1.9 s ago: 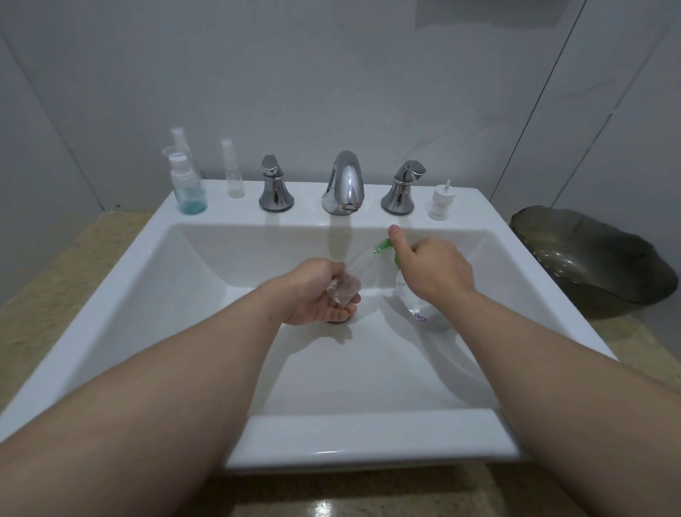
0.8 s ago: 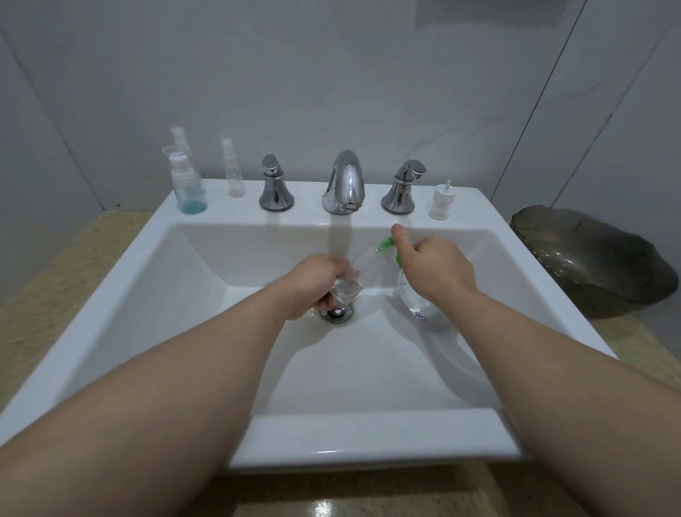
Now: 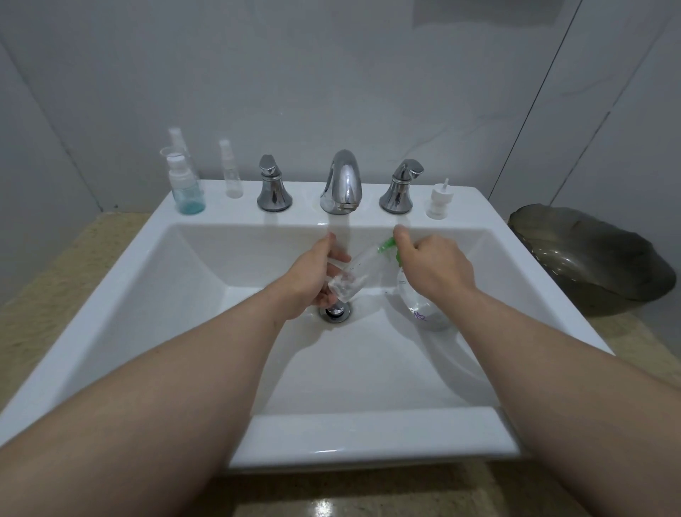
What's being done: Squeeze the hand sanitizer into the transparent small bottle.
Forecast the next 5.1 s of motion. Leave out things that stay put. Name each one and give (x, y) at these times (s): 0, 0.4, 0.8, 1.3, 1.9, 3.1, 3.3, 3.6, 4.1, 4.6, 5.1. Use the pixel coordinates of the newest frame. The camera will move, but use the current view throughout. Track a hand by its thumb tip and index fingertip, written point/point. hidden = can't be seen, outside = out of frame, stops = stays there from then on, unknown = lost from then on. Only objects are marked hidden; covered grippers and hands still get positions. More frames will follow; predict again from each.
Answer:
left hand: (328, 234)/(346, 262) (331, 237)/(348, 263) (332, 240)/(349, 264) (334, 245)/(349, 265) (338, 249)/(351, 265) (339, 249)/(349, 265) (339, 250)/(349, 265) (339, 252)/(349, 266) (340, 253)/(349, 268) (340, 255)/(349, 268) (352, 265)/(359, 275)

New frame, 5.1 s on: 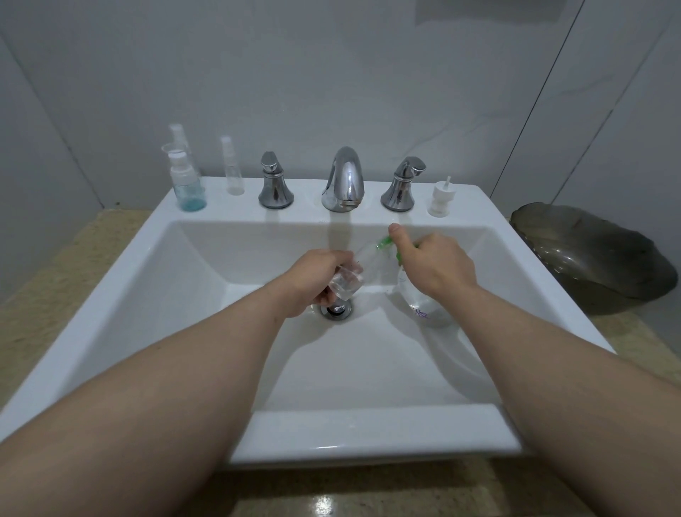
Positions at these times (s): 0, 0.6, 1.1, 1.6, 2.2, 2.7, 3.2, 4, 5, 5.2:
left hand: (354, 262)/(361, 272) (347, 255)/(351, 266) (341, 256)/(350, 267) (340, 264)/(351, 266) (352, 307)/(353, 276) (354, 302)/(356, 277) (355, 309)/(350, 299) (353, 310)/(348, 306) stops
right hand: (394, 226)/(414, 272) (399, 224)/(410, 268) (403, 228)/(411, 267) (402, 225)/(412, 268) (403, 223)/(412, 267) (404, 222)/(414, 267) (404, 225)/(417, 268) (397, 228)/(421, 269) (404, 235)/(421, 269) (398, 228)/(420, 269)

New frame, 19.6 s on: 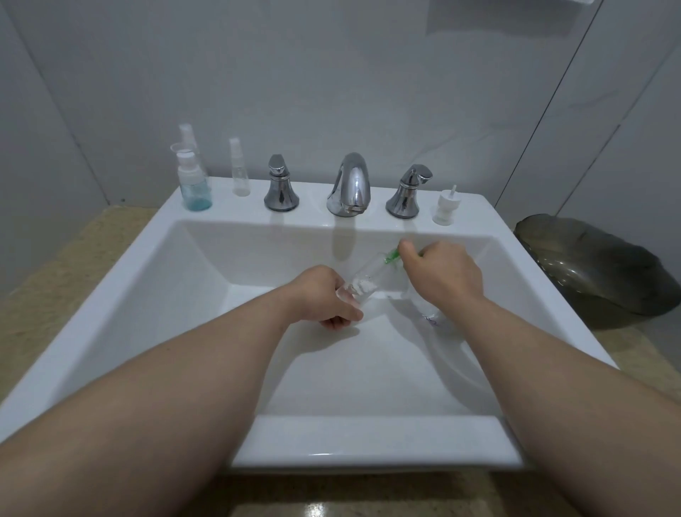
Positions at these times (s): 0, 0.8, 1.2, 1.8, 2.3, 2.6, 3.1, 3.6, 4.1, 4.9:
hand sanitizer bottle with green pump: (432, 303) (428, 298) (424, 294) stops
right hand: (407, 240)/(423, 276) (408, 315)/(407, 234) (395, 296)/(397, 227) (408, 302)/(403, 250) (403, 297)/(400, 234) (405, 297)/(400, 239) (403, 295)/(401, 242) (402, 295)/(399, 240) (401, 292)/(401, 247) (402, 292)/(399, 240)

